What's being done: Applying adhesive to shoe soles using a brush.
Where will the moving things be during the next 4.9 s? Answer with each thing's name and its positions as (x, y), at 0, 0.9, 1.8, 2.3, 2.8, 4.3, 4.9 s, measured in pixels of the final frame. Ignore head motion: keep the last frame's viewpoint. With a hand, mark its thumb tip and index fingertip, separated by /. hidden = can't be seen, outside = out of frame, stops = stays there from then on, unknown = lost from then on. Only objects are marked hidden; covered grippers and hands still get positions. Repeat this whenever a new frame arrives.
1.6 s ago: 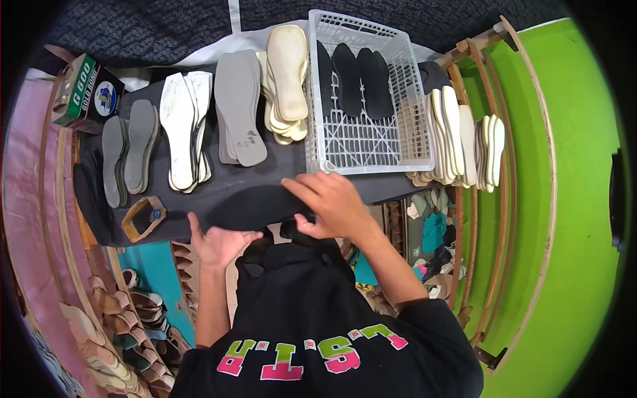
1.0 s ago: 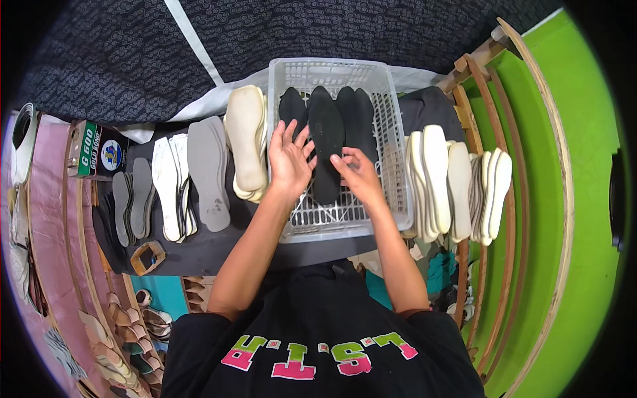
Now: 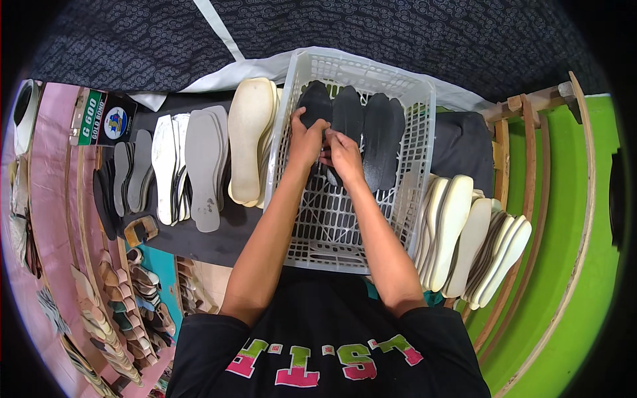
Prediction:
black shoe sole: (315, 123) (305, 147) stops
black shoe sole: (102, 201) (102, 201) (102, 201) (102, 201) (102, 201) (107, 201) (142, 245)
left hand: (324, 121)/(300, 108) (316, 174)/(319, 154) (208, 236)/(209, 233) (209, 239)/(210, 234) (134, 251)/(132, 245) (109, 224)/(119, 213) (110, 237)/(123, 224)
right hand: (327, 131)/(320, 133) (340, 153)/(351, 134) (238, 239)/(235, 230) (241, 238)/(239, 229) (158, 257)/(152, 256) (126, 216)/(128, 203) (176, 257)/(170, 246)

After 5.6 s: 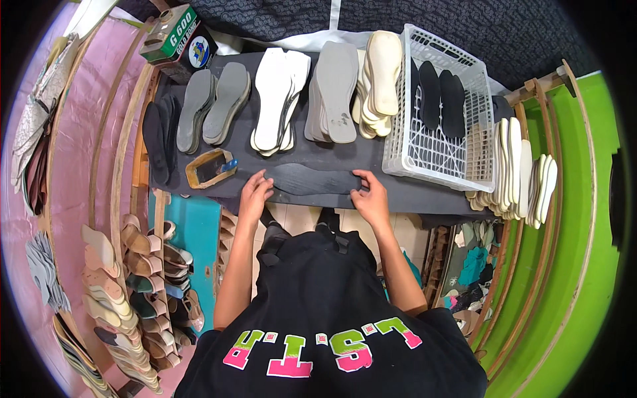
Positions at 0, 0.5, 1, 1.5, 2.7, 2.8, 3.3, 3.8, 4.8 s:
blue-handled glue brush: (226, 167) (226, 167) (226, 167) (222, 167) (214, 171) (216, 169) (219, 174) (286, 168) (299, 176)
small rectangular glue tray: (210, 169) (210, 169) (210, 169) (216, 168) (224, 165) (224, 165) (224, 166) (218, 165) (218, 165)
left hand: (268, 178)/(266, 171) (267, 185)/(261, 173) (226, 199)/(216, 181) (223, 188)/(197, 156) (226, 183)/(209, 159) (225, 183)/(209, 159) (224, 184)/(207, 159) (245, 196)/(230, 174) (272, 192)/(273, 178)
right hand: (353, 191)/(355, 172) (346, 195)/(348, 169) (272, 184)/(274, 159) (234, 168)/(238, 159) (227, 176)/(223, 166) (229, 174)/(225, 165) (232, 178)/(227, 168) (292, 168)/(294, 160) (292, 182)/(296, 176)

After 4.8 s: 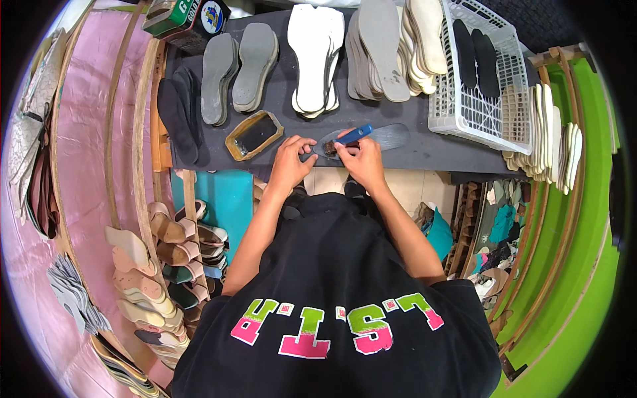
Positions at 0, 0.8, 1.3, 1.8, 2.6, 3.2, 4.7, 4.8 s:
blue-handled glue brush: (347, 138) (342, 144) (315, 154) (347, 128) (356, 127) (336, 156) (329, 143) (359, 131)
right hand: (336, 144)/(339, 138) (336, 147)/(338, 142) (323, 151)/(322, 147) (340, 132)/(344, 130) (350, 129)/(353, 126) (340, 159)/(342, 157) (342, 144)/(345, 138) (351, 137)/(356, 132)

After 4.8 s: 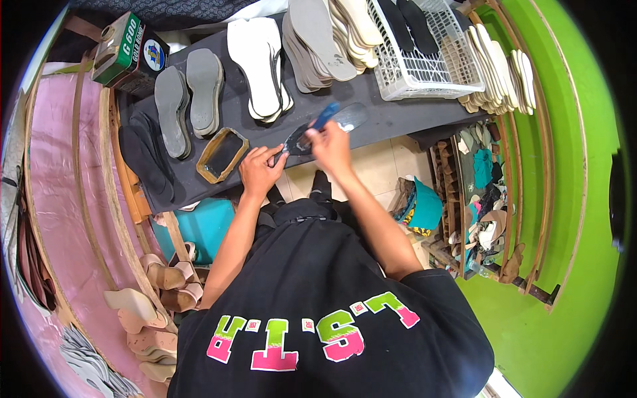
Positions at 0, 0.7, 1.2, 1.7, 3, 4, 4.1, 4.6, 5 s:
blue-handled glue brush: (320, 122) (360, 107) (383, 103) (378, 111) (348, 100) (377, 111) (367, 110) (363, 99) (367, 101)
right hand: (313, 131)/(317, 125) (354, 112)/(355, 107) (369, 109)/(370, 104) (365, 115)/(366, 112) (352, 110)/(351, 101) (370, 118)/(371, 114) (365, 113)/(365, 107) (357, 104)/(358, 101) (362, 107)/(364, 104)

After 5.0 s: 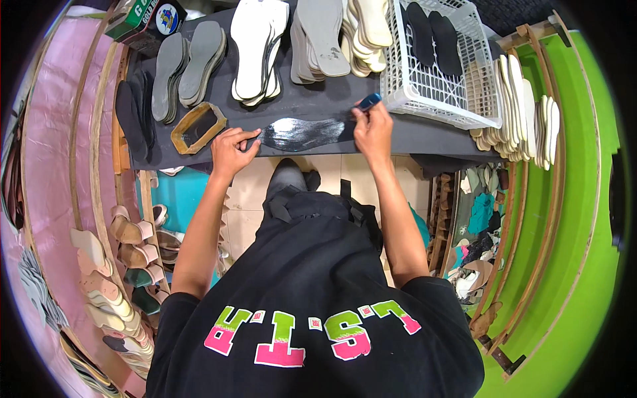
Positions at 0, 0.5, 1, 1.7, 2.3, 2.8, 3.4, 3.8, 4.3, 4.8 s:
blue-handled glue brush: (363, 106) (339, 117) (331, 126) (375, 125) (371, 118) (363, 113) (341, 114) (325, 109) (332, 130) (338, 141)
right hand: (356, 112)/(359, 109) (339, 121)/(342, 117) (334, 130)/(338, 126) (358, 126)/(362, 124) (359, 121)/(365, 119) (352, 117)/(356, 112) (332, 119)/(335, 111) (309, 115)/(315, 112) (314, 130)/(319, 128) (320, 137)/(327, 140)

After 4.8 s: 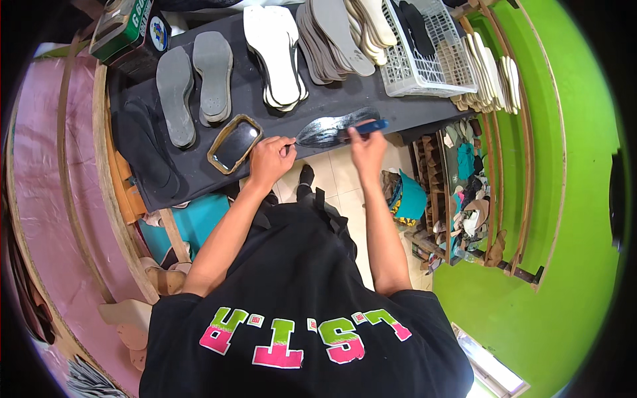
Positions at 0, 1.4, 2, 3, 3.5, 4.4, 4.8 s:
blue-handled glue brush: (363, 129) (327, 137) (344, 139) (295, 139) (357, 126) (378, 106) (328, 128)
right hand: (347, 129)/(352, 131) (341, 138)/(339, 127) (348, 140)/(348, 130) (307, 136)/(306, 129) (364, 129)/(362, 120) (366, 110)/(370, 108) (332, 128)/(333, 121)

